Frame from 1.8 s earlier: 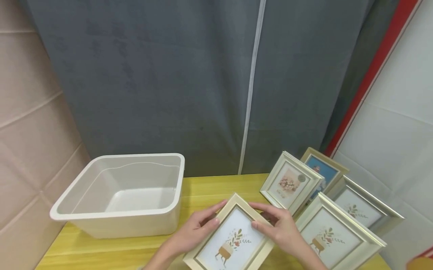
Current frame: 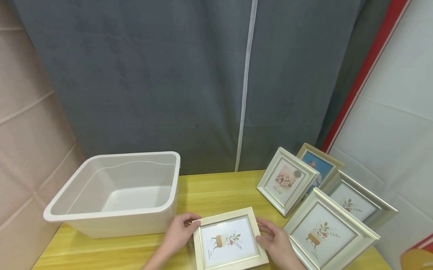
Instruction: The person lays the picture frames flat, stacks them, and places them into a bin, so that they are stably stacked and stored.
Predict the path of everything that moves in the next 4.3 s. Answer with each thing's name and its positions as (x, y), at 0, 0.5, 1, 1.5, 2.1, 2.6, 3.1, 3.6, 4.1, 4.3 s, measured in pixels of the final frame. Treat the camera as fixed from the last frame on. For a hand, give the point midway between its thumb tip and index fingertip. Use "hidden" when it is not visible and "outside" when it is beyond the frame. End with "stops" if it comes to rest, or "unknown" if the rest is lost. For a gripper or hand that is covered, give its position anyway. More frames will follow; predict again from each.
right hand: (257, 231) (256, 237) (256, 234) (254, 230) (253, 227) (254, 224) (269, 215) (319, 202) (339, 209) (338, 210)

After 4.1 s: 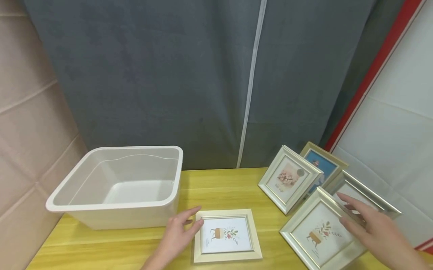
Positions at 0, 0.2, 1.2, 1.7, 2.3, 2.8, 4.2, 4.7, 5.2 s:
pale silver frame with deer picture: (323, 233) (323, 233) (306, 231) (277, 236) (249, 243) (243, 244) (241, 224) (230, 226) (226, 230)
left hand: (202, 216) (205, 217) (237, 216) (245, 217) (242, 211) (237, 209) (214, 211) (205, 204) (205, 206)
right hand: (342, 209) (340, 210) (329, 211) (304, 212) (273, 213) (268, 213) (269, 204) (260, 219) (257, 232)

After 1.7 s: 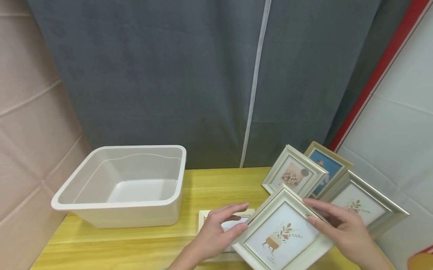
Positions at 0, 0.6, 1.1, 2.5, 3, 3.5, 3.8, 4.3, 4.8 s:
pale silver frame with deer picture: (281, 237) (253, 244) (247, 244) (244, 224) (234, 226) (229, 230) (230, 229) (230, 232) (230, 233)
left hand: (248, 217) (246, 211) (241, 209) (217, 211) (208, 203) (208, 205) (208, 205) (208, 208) (208, 209)
right hand: (309, 212) (277, 213) (271, 213) (272, 204) (263, 219) (260, 232) stops

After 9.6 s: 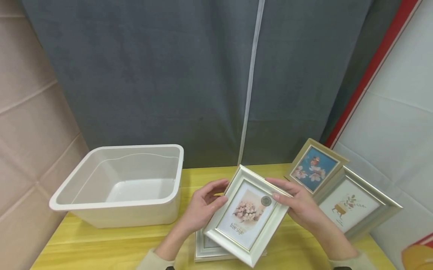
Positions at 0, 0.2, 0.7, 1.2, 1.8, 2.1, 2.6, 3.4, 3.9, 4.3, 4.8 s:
white frame with pink flower picture: (248, 215) (242, 219) (238, 222) (241, 220) (245, 212) (246, 207) (237, 217) (230, 222) (230, 224) stops
left hand: (228, 192) (228, 190) (226, 188) (225, 194) (218, 203) (211, 202) (205, 197) (206, 196) (206, 199) stops
right hand: (271, 190) (266, 194) (263, 197) (265, 196) (273, 191) (276, 189) (270, 209) (265, 227) (264, 230) stops

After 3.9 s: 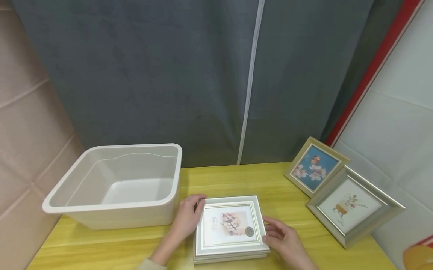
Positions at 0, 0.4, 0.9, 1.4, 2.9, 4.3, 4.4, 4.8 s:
right hand: (264, 231) (263, 232) (263, 234) (264, 235) (337, 181) (368, 186) stops

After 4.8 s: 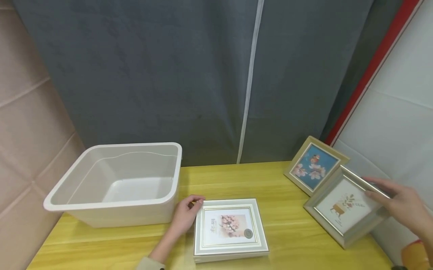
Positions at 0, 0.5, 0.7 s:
grey champagne frame with deer picture: (346, 205) (335, 203) (329, 203)
right hand: (365, 185) (362, 182) (357, 181)

